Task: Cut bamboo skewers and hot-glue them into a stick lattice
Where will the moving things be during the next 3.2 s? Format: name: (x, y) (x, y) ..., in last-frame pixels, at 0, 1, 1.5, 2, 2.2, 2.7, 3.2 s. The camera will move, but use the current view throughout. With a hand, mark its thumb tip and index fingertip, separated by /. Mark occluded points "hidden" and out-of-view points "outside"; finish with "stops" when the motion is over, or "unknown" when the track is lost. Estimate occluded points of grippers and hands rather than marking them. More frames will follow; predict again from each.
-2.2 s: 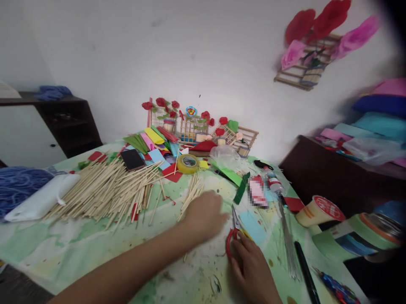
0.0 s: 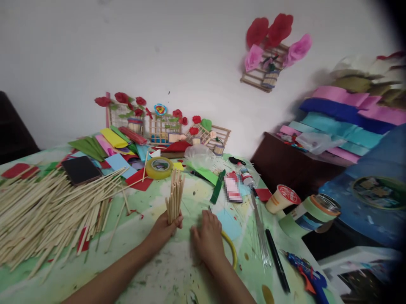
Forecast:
red and yellow scissors: (222, 241) (208, 246) (208, 246) (208, 246) (208, 246) (207, 240) (221, 221)
blue hot glue gun: (311, 275) (304, 269) (307, 270) (224, 248) (225, 250) (243, 235) (243, 235)
bundle of bamboo skewers: (174, 203) (178, 202) (179, 200) (180, 199) (169, 200) (169, 196) (175, 198)
left hand: (182, 217)/(181, 220) (182, 218)/(179, 219) (183, 217)/(180, 219) (182, 218)/(180, 220) (177, 215)/(175, 215) (176, 212)/(173, 213) (177, 216)/(176, 217)
right hand: (197, 229)/(203, 213) (295, 269)/(302, 269) (308, 287)/(309, 294) (232, 267)/(230, 268) (230, 269)/(234, 261) (202, 277)/(198, 269) (226, 248)/(218, 247)

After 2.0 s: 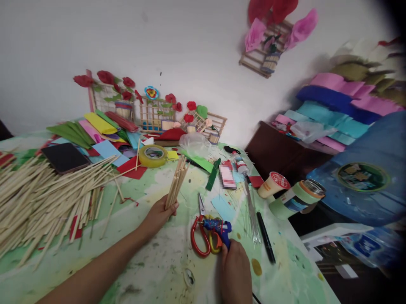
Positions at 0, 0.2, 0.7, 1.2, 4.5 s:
red and yellow scissors: (204, 228) (204, 228) (203, 223) (216, 205) hidden
blue hot glue gun: (219, 229) (220, 231) (237, 219) stops
bundle of bamboo skewers: (176, 186) (165, 187) (164, 183) (170, 185) (176, 209)
left hand: (178, 204)/(176, 205) (173, 200)/(171, 201) (172, 199)/(169, 200) (173, 202)/(172, 203) (154, 201)/(151, 196)
right hand: (226, 245)/(224, 246) (224, 246)/(228, 239) (198, 255)/(195, 248) (221, 229)/(213, 228) unknown

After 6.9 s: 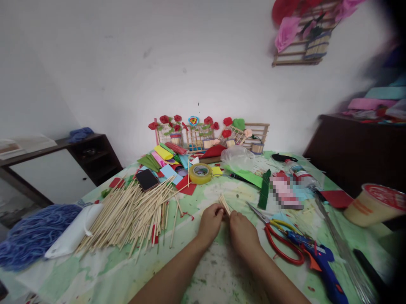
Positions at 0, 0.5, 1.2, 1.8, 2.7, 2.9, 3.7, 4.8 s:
bundle of bamboo skewers: (225, 211) (238, 216) (241, 206) (229, 208) (211, 215) (212, 216) (217, 219) (215, 220)
left hand: (223, 211)/(227, 211) (225, 215)/(226, 211) (219, 206)/(220, 205) (235, 213)/(233, 203) (212, 200)/(214, 198) (214, 201)/(214, 197) (215, 198)/(219, 199) (221, 204)/(216, 202)
right hand: (237, 223)/(231, 221) (237, 217)/(235, 213) (232, 208)/(235, 212) (223, 220)/(222, 203) (240, 201)/(227, 204) (231, 205)/(227, 205) (224, 217)/(225, 229) (227, 212)/(224, 221)

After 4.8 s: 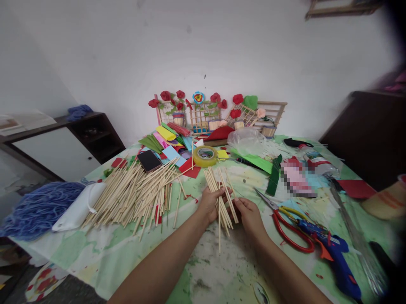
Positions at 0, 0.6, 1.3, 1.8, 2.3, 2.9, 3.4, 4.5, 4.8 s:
bundle of bamboo skewers: (220, 204) (219, 201) (223, 192) (227, 192) (229, 197) (224, 200) (225, 200) (229, 203) (230, 205)
pair of bamboo skewers: hidden hidden hidden hidden hidden (243, 188) (248, 188) (246, 203) (248, 204)
left hand: (227, 189)/(223, 186) (225, 187)/(220, 184) (233, 189)/(231, 182) (237, 193)/(236, 189) (238, 198)/(237, 189) (235, 193)/(229, 189) (238, 195)/(232, 191) (245, 200)/(241, 198) (247, 203)/(244, 200)
right hand: (234, 197)/(229, 206) (232, 200)/(234, 212) (233, 202)/(230, 208) (233, 201)/(231, 203) (240, 198)/(236, 195) (240, 196)/(238, 203) (239, 194)/(239, 198) stops

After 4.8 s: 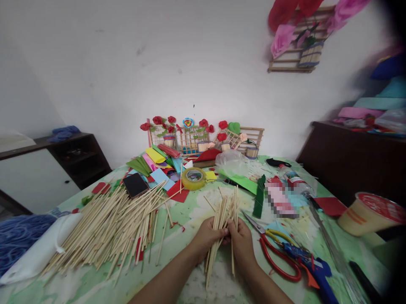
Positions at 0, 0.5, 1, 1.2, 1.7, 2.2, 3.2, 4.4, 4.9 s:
bundle of bamboo skewers: (216, 231) (215, 231) (214, 231) (211, 230) (213, 228) (210, 229) (180, 212) (184, 218) (184, 218)
pair of bamboo skewers: (233, 230) (233, 229) (233, 229) (234, 228) (227, 230) (223, 222) (226, 221) (228, 230) (227, 218)
left hand: (232, 229)/(230, 225) (231, 227)/(228, 226) (229, 226)/(225, 225) (223, 220)/(219, 219) (226, 221)/(223, 220) (224, 221)/(220, 219) (186, 213)/(191, 198) (225, 232)/(226, 238) (226, 222)/(225, 231)
right hand: (227, 218)/(228, 224) (228, 218)/(229, 224) (230, 217)/(230, 224) (234, 217)/(233, 229) (228, 218)/(223, 222) (224, 224)/(222, 216) (226, 228)/(223, 227) (233, 229)/(231, 224) (236, 210)/(236, 212)

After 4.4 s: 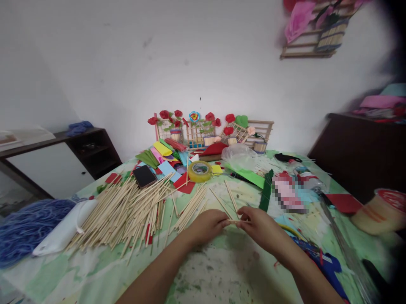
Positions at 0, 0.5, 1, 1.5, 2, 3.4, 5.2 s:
pair of bamboo skewers: (233, 221) (232, 209) (230, 211) (222, 206) (217, 208) (213, 210) (215, 214)
left hand: (230, 223)/(232, 228) (231, 212)/(230, 221) (217, 200)/(221, 202) (222, 204)/(227, 206) (219, 201)/(220, 203) (213, 196)/(215, 195) (218, 204)/(219, 206)
right hand: (239, 220)/(237, 216) (243, 201)/(242, 204) (236, 215)/(233, 205) (221, 232)/(220, 235) (221, 228)/(219, 227) (215, 229)/(219, 242) (326, 277)/(338, 288)

